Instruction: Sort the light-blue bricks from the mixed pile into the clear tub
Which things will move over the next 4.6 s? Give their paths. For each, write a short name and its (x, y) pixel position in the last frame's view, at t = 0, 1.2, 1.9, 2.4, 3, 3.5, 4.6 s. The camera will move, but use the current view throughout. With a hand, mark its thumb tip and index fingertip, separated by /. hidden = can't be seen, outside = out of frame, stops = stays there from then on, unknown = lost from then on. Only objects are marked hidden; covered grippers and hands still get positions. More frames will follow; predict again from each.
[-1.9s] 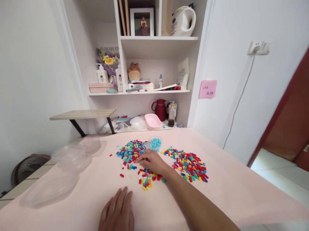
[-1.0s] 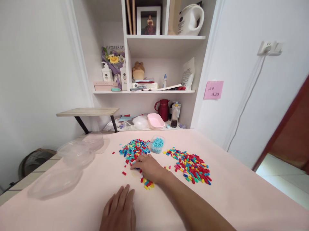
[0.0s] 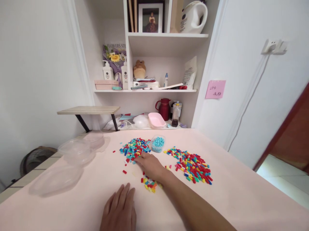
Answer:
light-blue brick: hidden (135, 166) (135, 166) (136, 165) (137, 164) (157, 140) hidden
light-blue brick: hidden (142, 159) (152, 142) hidden hidden hidden hidden
right hand: (142, 166)/(135, 163) (145, 160)/(142, 159) (154, 143)/(150, 144) (138, 167)/(134, 167) (140, 167)/(137, 166) (158, 141)/(156, 141) (159, 142)/(156, 142)

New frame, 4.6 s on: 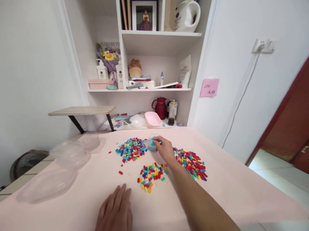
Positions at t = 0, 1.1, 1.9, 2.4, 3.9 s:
right hand: (155, 142)/(152, 141) (153, 143)/(149, 138) (147, 151)/(142, 149) (146, 153)/(141, 149) (127, 181)/(118, 184)

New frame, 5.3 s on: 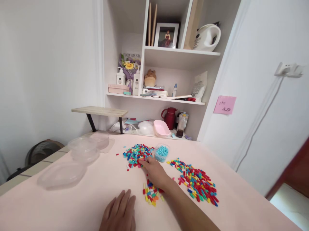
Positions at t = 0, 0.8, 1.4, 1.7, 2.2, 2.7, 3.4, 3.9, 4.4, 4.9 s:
right hand: (148, 172)/(139, 165) (146, 166)/(139, 161) (148, 168)/(140, 171) (146, 168)/(139, 165) (144, 171)/(139, 173) (145, 173)/(142, 177) (148, 170)/(144, 173) (151, 165)/(144, 160) (150, 167)/(146, 167) (150, 169)/(145, 169)

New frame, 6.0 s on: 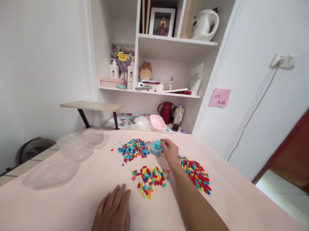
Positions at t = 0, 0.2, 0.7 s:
right hand: (162, 142)/(160, 141) (161, 143)/(158, 140) (146, 158)/(141, 155)

